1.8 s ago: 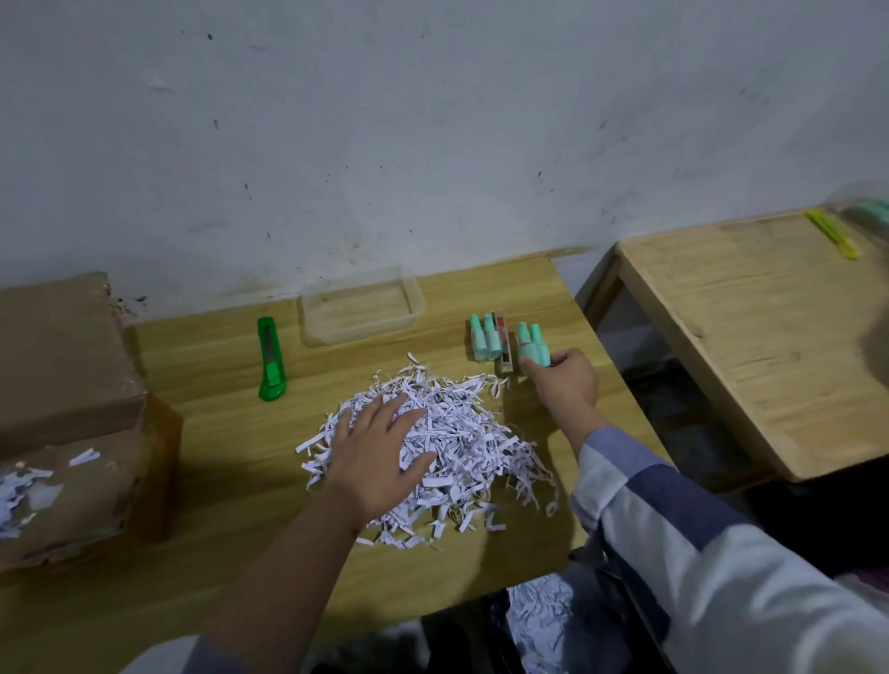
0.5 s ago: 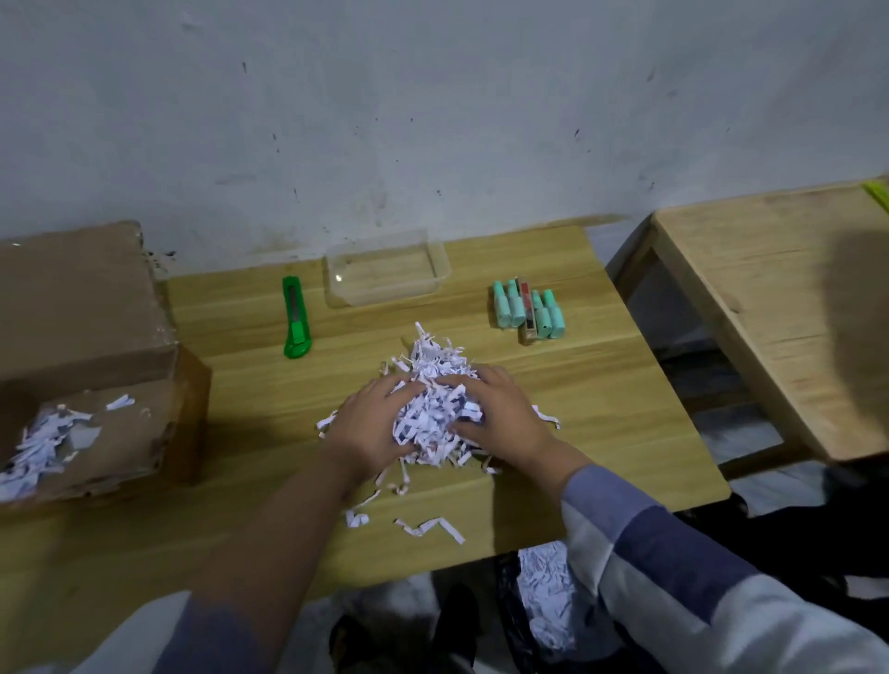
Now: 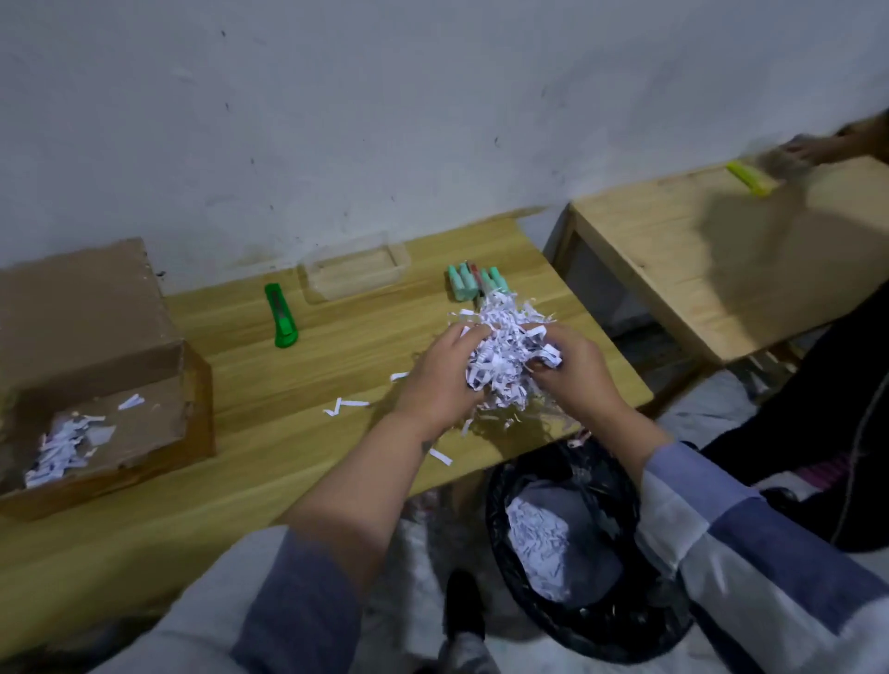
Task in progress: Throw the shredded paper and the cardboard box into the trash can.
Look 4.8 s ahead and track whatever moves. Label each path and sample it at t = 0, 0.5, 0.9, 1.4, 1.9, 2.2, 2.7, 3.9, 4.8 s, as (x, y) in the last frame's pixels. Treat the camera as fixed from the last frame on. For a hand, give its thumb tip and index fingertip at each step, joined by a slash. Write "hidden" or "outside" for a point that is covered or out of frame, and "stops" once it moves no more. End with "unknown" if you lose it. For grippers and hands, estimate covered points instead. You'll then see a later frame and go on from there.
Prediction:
pile of shredded white paper: (507, 353) (614, 467) (582, 550) (546, 552) stops
few white paper scraps: (382, 424) (382, 424) (382, 424) (382, 424) (382, 424) (382, 424) (382, 424) (516, 380) (505, 368)
left hand: (488, 395)/(489, 328) (630, 516)/(634, 443) (629, 550)/(594, 498) (604, 551)/(589, 520) (593, 537)/(583, 501) (498, 523)/(492, 487) (388, 477)/(354, 430) (515, 364)/(507, 334) (462, 368)/(455, 334)
right hand: (530, 363)/(520, 336) (671, 504)/(660, 471) (632, 540)/(630, 512) (627, 543)/(622, 521) (643, 527)/(632, 497) (572, 507)/(564, 472) (436, 469)/(462, 405) (538, 373)/(538, 347) (494, 377)/(490, 356)

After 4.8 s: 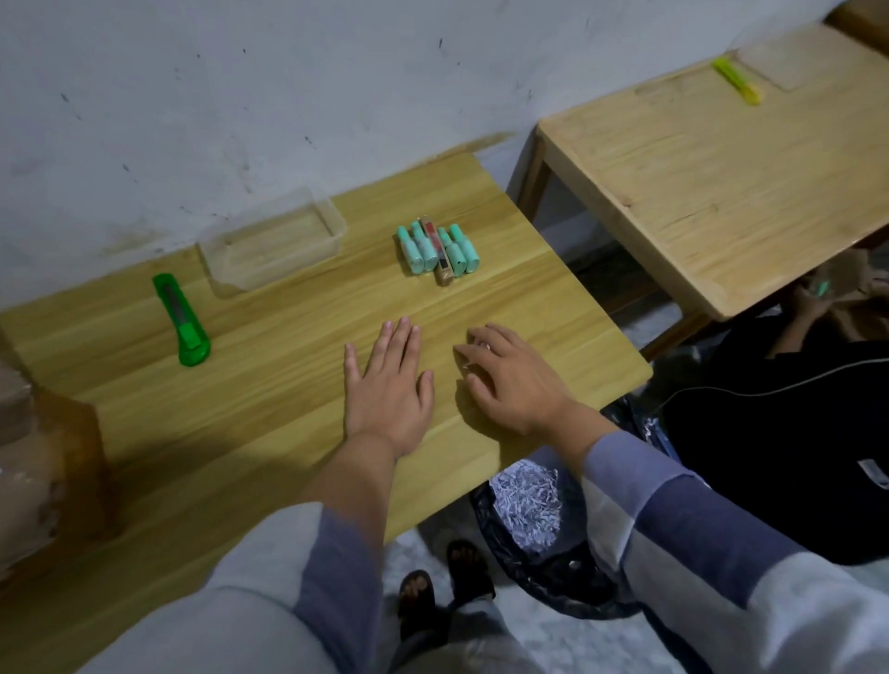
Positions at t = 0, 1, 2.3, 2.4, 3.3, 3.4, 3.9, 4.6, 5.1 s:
small cardboard box: (42, 479) (42, 479) (42, 479) (42, 479) (26, 469) (45, 461) outside (208, 306) (578, 393)
left hand: (427, 365)/(414, 321) (411, 377)/(398, 333) (377, 405)/(372, 356) (336, 426)/(331, 375) outside outside outside (50, 451)/outside (571, 557)/(504, 444)
right hand: (469, 374)/(460, 343) (473, 444)/(461, 433) (549, 413)/(533, 402) (494, 409)/(476, 398) outside outside outside (210, 344)/(238, 294) (774, 524)/(758, 465)

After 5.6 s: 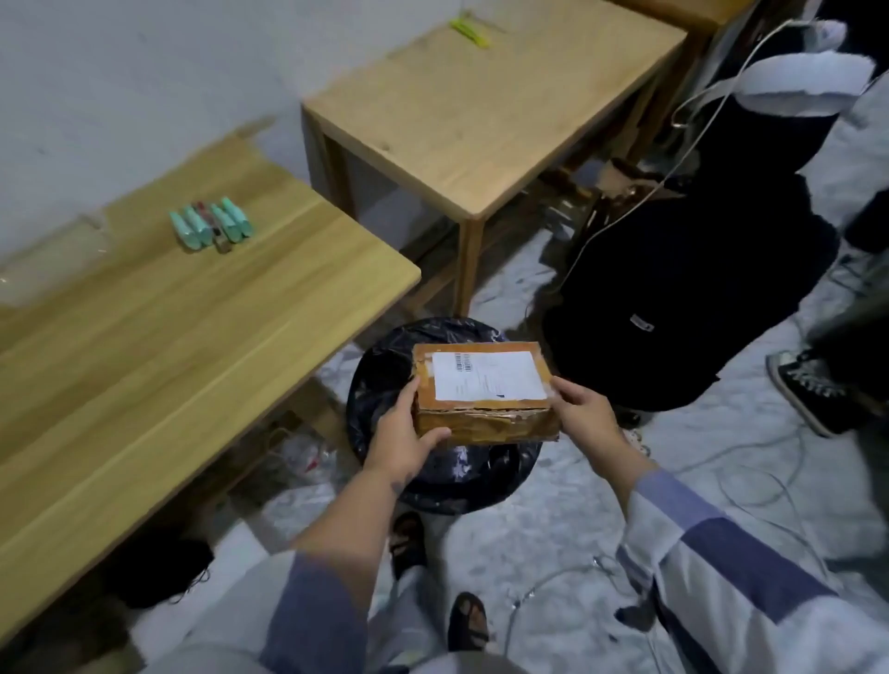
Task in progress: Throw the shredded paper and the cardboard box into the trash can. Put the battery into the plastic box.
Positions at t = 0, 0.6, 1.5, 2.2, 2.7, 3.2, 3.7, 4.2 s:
small cardboard box: (483, 392) (452, 433) (437, 432) (437, 432) hidden hidden hidden hidden
bunch of mint green and red batteries: (211, 224) (211, 224) (211, 224) (211, 224) (197, 222) (189, 218) (127, 201) (56, 283)
clear plastic box: (49, 257) (49, 257) (49, 257) (49, 257) (38, 252) (58, 254) (68, 266) (64, 274)
left hand: (448, 432)/(415, 375) (421, 435)/(408, 405) (374, 328)/(354, 310) (57, 310)/(35, 293) (25, 272)/outside (44, 271)/outside (52, 289)/outside (50, 294)/outside
right hand: (540, 386)/(546, 379) (486, 409)/(480, 401) (436, 289)/(423, 281) (199, 247)/(223, 225) (168, 233)/(211, 204) (172, 233)/(193, 202) (112, 220)/(119, 184) (55, 290)/(28, 262)

